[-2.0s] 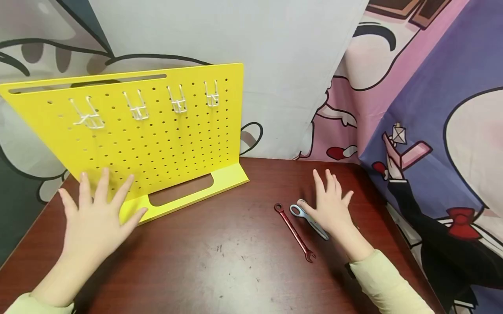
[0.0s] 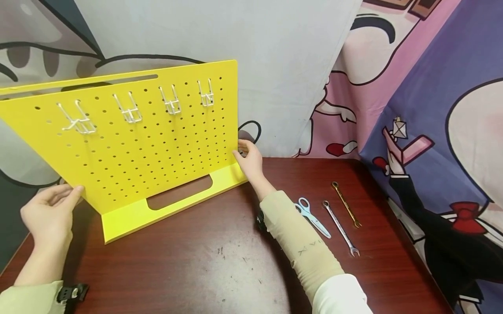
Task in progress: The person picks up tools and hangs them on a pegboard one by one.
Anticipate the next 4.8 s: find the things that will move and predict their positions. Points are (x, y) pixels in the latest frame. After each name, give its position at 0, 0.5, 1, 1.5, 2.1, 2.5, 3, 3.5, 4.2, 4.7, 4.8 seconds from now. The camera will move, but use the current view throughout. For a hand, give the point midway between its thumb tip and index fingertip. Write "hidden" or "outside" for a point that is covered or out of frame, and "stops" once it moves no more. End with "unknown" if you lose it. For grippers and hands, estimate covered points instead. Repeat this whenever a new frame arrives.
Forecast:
yellow pegboard: (152, 143) (157, 145) (179, 143) (207, 141) (233, 140) stops
left hand: (72, 188) (77, 187) (100, 175) (131, 161) (159, 155) (159, 156) (147, 138) (126, 81) (166, 75) stops
right hand: (234, 145) (240, 149) (256, 153) (277, 157) (299, 163) (299, 163) (299, 163) (299, 163) (299, 163) (302, 163) (304, 163)

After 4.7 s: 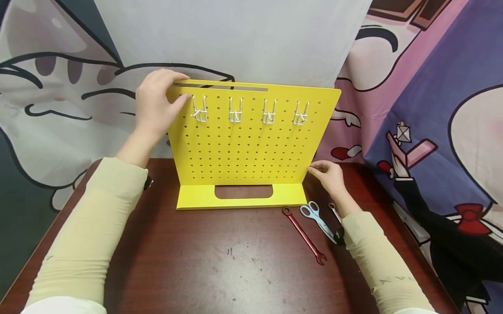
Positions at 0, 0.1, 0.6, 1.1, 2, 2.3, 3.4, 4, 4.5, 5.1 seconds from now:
gold wrench: (352, 207) (352, 207) (352, 207) (352, 207) (352, 207) (350, 206) (351, 206) (344, 190) (333, 179) (319, 170)
right hand: (310, 168) (313, 168) (336, 173) (346, 188) (351, 202) (350, 203) (350, 206) (343, 188) (332, 176) (318, 167)

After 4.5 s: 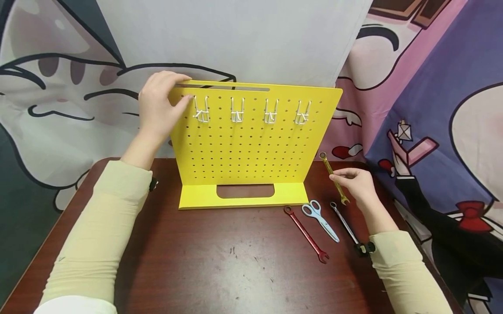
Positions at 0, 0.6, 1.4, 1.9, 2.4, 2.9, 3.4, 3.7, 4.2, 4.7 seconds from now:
gold wrench: (334, 178) (321, 170) (309, 152) (304, 147) (299, 142) (297, 139) stops
right hand: (333, 175) (319, 166) (309, 151) (305, 146) (299, 141) (297, 138) (304, 142) (311, 152) (327, 181) (341, 204)

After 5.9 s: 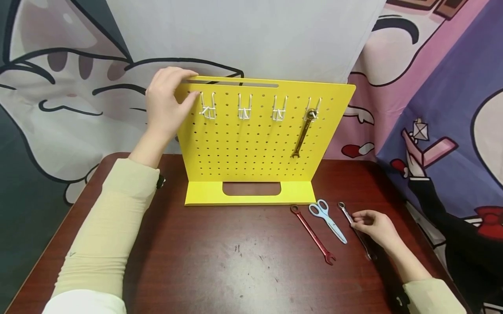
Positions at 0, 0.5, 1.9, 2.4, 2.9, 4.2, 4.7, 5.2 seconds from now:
silver wrench: (356, 230) (357, 230) (358, 230) (348, 217) (328, 207) (293, 153) (281, 148) (277, 142)
right hand: (354, 223) (352, 224) (352, 224) (342, 210) (322, 198) (292, 146) (281, 141) (278, 135)

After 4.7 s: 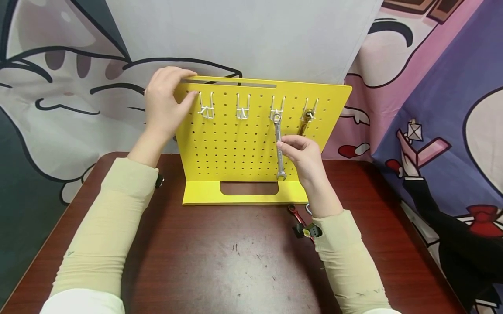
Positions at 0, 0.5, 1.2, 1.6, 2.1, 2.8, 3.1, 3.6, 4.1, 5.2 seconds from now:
silver wrench: (279, 147) (275, 142) (272, 138) stops
right hand: (279, 141) (276, 135) (273, 135) (278, 139) (289, 157) (312, 188) (319, 202) (327, 216) (328, 223) (327, 225)

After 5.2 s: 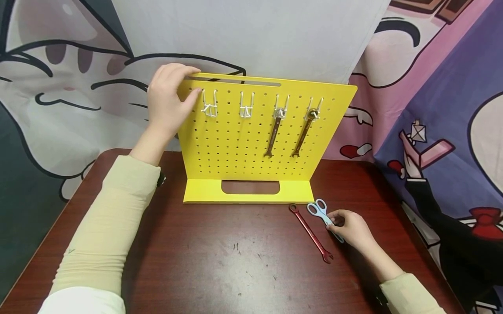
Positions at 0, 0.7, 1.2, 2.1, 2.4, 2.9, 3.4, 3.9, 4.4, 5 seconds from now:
light blue scissors: (325, 218) (325, 216) (322, 208) (291, 186) (280, 180) (267, 159) (262, 136) (251, 130) stops
right hand: (328, 225) (333, 225) (327, 216) (297, 195) (283, 187) (268, 169) (260, 146) (248, 138) stops

